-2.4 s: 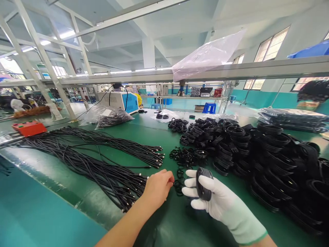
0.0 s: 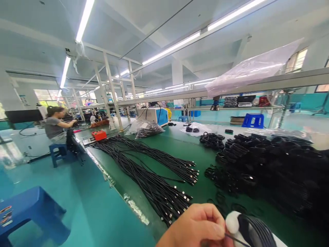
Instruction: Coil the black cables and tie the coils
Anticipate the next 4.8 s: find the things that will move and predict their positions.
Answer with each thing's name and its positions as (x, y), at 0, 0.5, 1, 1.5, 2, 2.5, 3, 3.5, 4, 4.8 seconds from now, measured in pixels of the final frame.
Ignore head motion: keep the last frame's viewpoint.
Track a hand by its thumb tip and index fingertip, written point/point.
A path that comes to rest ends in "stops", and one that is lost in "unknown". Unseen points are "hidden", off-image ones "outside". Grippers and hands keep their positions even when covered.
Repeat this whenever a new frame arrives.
black cable: hidden hidden (230, 235) (267, 243) (236, 233) (234, 241) (213, 220) (220, 228) (233, 224) hidden
black elastic band: (236, 239) outside outside outside hidden hidden hidden hidden hidden hidden
left hand: (211, 228)/(210, 226) outside/(220, 234) outside/(215, 229) (209, 242)/outside (202, 217)/(228, 218) (195, 208)/(214, 212) (187, 207)/(198, 196) (191, 209)/(210, 210) (187, 205)/(192, 207) (169, 179)/(172, 181)

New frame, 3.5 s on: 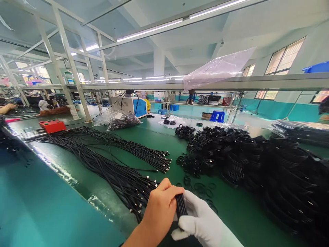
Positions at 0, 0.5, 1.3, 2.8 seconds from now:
black cable: (180, 206) (191, 200) hidden hidden
black cable: hidden hidden (155, 169) (178, 191)
left hand: (159, 195)/(175, 192) (156, 192)/(160, 192) (141, 170)/(145, 172) (154, 175)/(163, 179)
right hand: (168, 221)/(160, 192) (183, 185)/(172, 190) unknown

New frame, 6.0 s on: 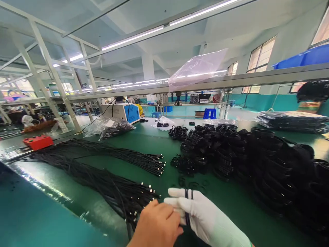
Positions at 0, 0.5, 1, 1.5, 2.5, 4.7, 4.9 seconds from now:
black cable: (188, 208) (186, 212) (184, 222) (185, 207) (185, 226) (182, 222) (179, 215)
right hand: (171, 197)/(162, 193) (176, 198)/(166, 193) (165, 220)/(158, 218) (177, 187)/(168, 182) (170, 230)/(158, 236) (172, 220)/(161, 207) (160, 222)/(151, 213)

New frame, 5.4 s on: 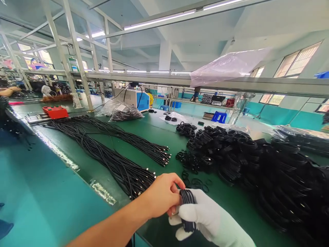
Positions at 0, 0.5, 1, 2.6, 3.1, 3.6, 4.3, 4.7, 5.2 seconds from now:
black cable: (188, 209) (184, 213) (180, 215) (202, 199) (197, 196) (184, 203) (200, 201) (190, 210) (185, 207)
black elastic band: hidden hidden hidden (185, 198) (186, 209) (186, 220) hidden hidden hidden
left hand: (171, 199)/(174, 190) (165, 201)/(168, 194) (162, 200)/(170, 201) (167, 190)/(163, 196) (159, 215)/(167, 214) (172, 226)/(173, 200) (172, 185)/(175, 178) (164, 191)/(180, 191) (163, 188)/(174, 189)
right hand: (170, 213)/(162, 209) (168, 204)/(158, 205) (161, 213)/(154, 215) (189, 198)/(177, 193) (174, 202)/(172, 187) (161, 217)/(163, 177) (185, 211)/(171, 184) (178, 189)/(164, 203) (178, 188)/(164, 197)

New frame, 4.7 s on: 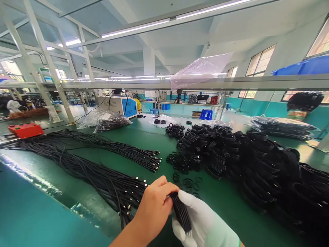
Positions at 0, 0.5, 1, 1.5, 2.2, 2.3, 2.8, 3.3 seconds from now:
black cable: (181, 211) (176, 209) (171, 197) (170, 197) (170, 204) (169, 205) (172, 202) (173, 200)
left hand: (155, 197)/(171, 194) (154, 194)/(164, 193) (158, 182)/(160, 183) (161, 199)/(158, 204) (148, 196)/(160, 193) (148, 194)/(160, 192) (152, 189)/(161, 187) (152, 190)/(161, 189)
right hand: (169, 192)/(156, 209) (168, 191)/(155, 203) (161, 202)/(155, 188) (158, 209)/(154, 198) (158, 221)/(150, 199) (158, 218)/(149, 199) (167, 208)/(154, 199) (162, 208)/(153, 193)

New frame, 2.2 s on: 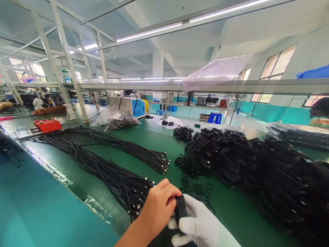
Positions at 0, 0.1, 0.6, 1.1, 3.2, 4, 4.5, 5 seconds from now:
left hand: (156, 199)/(169, 197) (157, 197)/(169, 196) (162, 192)/(171, 191) (161, 193)/(171, 193) (122, 181)/(127, 180) (110, 192)/(111, 175) (104, 176)/(100, 165) (99, 171)/(97, 168)
right hand: (169, 227)/(159, 203) (169, 224)/(159, 202) (178, 215)/(164, 203) (173, 214)/(163, 196) (158, 184)/(156, 174) (144, 205)/(138, 197) (126, 213)/(124, 193) unknown

